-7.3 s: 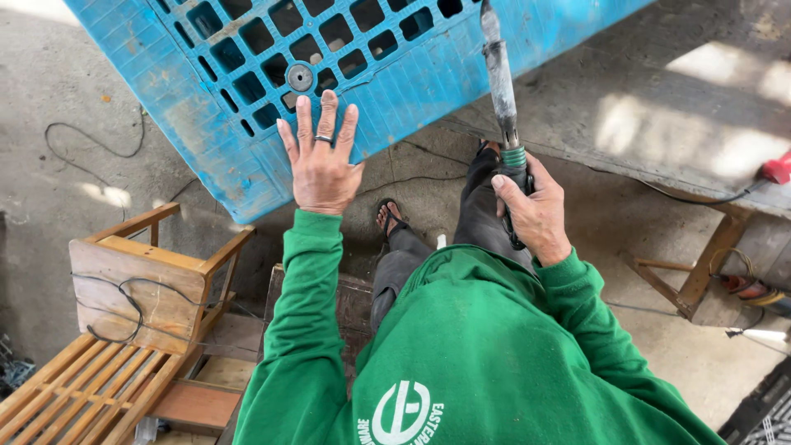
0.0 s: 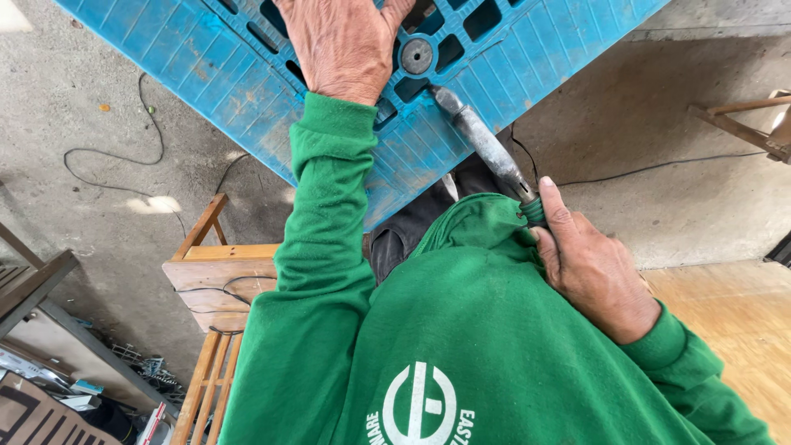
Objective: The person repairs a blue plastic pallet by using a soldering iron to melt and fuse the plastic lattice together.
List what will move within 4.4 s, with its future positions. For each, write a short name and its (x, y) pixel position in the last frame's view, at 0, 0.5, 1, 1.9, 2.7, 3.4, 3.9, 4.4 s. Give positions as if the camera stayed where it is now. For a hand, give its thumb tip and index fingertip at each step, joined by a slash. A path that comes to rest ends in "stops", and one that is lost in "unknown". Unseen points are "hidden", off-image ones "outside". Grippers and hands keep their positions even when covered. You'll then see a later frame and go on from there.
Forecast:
soldering iron with green handle: (513, 183) (564, 171) (565, 159) (575, 137) (641, 36) (612, 8) (626, 15) (640, 56)
right hand: (537, 235)/(550, 176) (574, 223)/(593, 171) (582, 208)/(598, 147) (596, 192)/(611, 125) (720, 33)/(674, 4) outside outside (719, 67)/(693, 32)

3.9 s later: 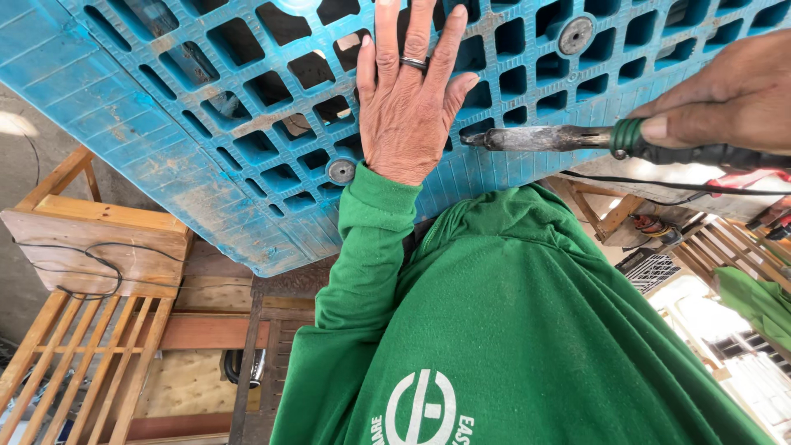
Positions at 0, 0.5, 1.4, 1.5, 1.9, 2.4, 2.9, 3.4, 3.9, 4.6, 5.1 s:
soldering iron with green handle: (593, 137) (599, 181) (562, 210) (561, 209) (626, 228) (676, 209) (689, 194) (677, 186) (671, 181) (659, 171) (669, 170)
left hand: (468, 75)/(455, 21) (479, 71)/(462, 8) (478, 75)/(450, 18) (480, 77)/(452, 17) (531, 85)/(528, 26) (667, 79)/(711, 18) (688, 56)/(703, 10) (684, 34)/(696, 3) (694, 32)/(700, 3) (701, 32)/(705, 12) (693, 39)/(702, 11)
right hand: (652, 138)/(644, 125) (648, 219)/(634, 177) (583, 256)/(595, 206) (581, 255)/(593, 207) (624, 270)/(655, 235) (661, 251)/(705, 217) (691, 253)/(678, 228) (686, 240)/(668, 213) (678, 225)/(682, 200) (660, 212)/(676, 205) (675, 210)/(685, 198)

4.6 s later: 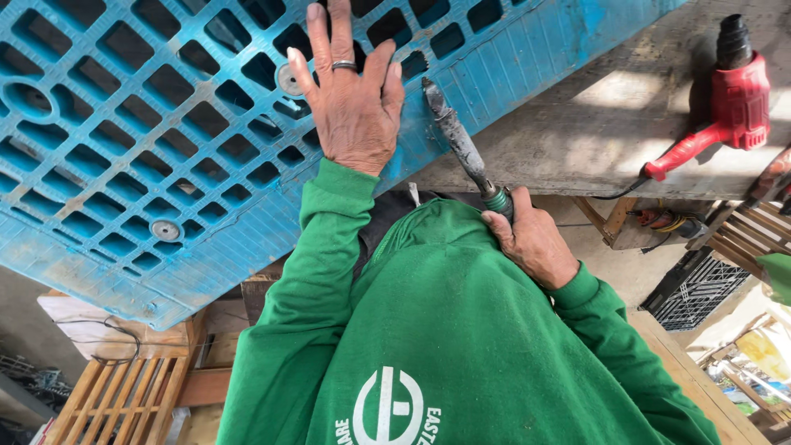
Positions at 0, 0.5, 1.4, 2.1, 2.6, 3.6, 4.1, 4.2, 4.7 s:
soldering iron with green handle: (480, 177) (486, 174) (494, 183) (483, 176) (484, 181) (451, 182) (437, 185) (442, 193) (442, 192)
left hand: (394, 67)/(391, 51) (394, 72)/(392, 50) (398, 74)/(390, 52) (395, 74)/(392, 54) (390, 71)/(375, 51) (369, 57)/(357, 34) (359, 57)/(343, 32) stops
right hand: (488, 214)/(513, 204) (498, 211)/(519, 196) (503, 218)/(517, 203) (497, 216)/(520, 200) (498, 215)/(510, 200) (454, 218)/(479, 205) (439, 221)/(456, 217) (442, 227)/(457, 219) (444, 227)/(460, 222)

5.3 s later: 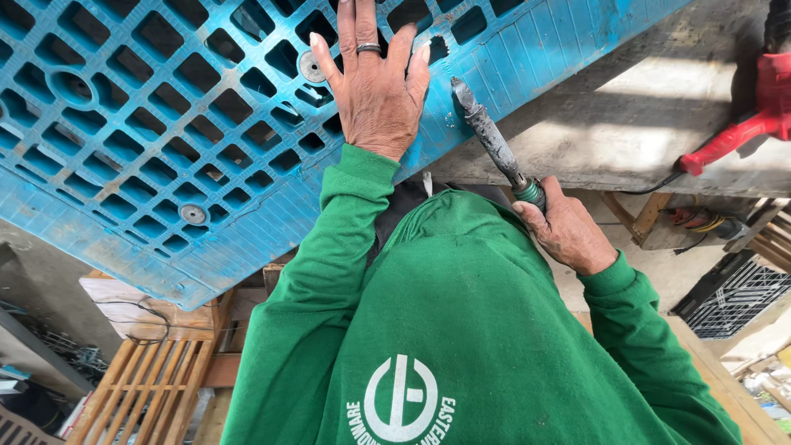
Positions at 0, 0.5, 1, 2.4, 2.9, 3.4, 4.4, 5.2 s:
soldering iron with green handle: (512, 171) (524, 179) (521, 178) (482, 221) (477, 256) (480, 251) (450, 250) (448, 257)
blue plastic lattice pallet: (216, 93) (216, 93) (216, 93) (235, 73) (257, 88) (255, 112) (206, 39) (188, 43)
left hand: (426, 50)/(410, 28) (425, 48)/(408, 23) (430, 47)/(411, 15) (463, 65)/(435, 61) (452, 111)/(424, 98) (455, 110)/(434, 85) (452, 103)/(442, 88) (448, 91)/(432, 69)
right hand: (518, 204)/(540, 197) (536, 214)/(542, 215) (530, 211)/(537, 214) (478, 254)/(493, 250) (480, 289)/(483, 286) (487, 287)/(494, 280) (447, 281)/(465, 279) (447, 287)/(451, 285)

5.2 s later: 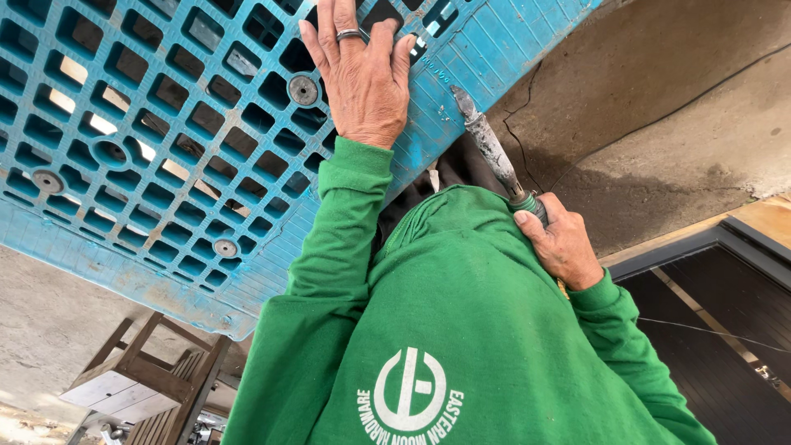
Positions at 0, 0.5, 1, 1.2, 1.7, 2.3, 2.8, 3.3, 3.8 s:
soldering iron with green handle: (510, 185) (513, 185) (537, 197) (537, 201) (523, 188) (508, 184) (523, 178) (525, 192) (526, 180)
right hand: (518, 214)/(529, 212) (523, 219)/(529, 207) (569, 234)/(559, 228) (552, 253)/(557, 213) (544, 232)/(547, 179) (523, 228)/(530, 175) (547, 221)/(547, 167) (547, 234)/(549, 180) (548, 225)/(550, 169)

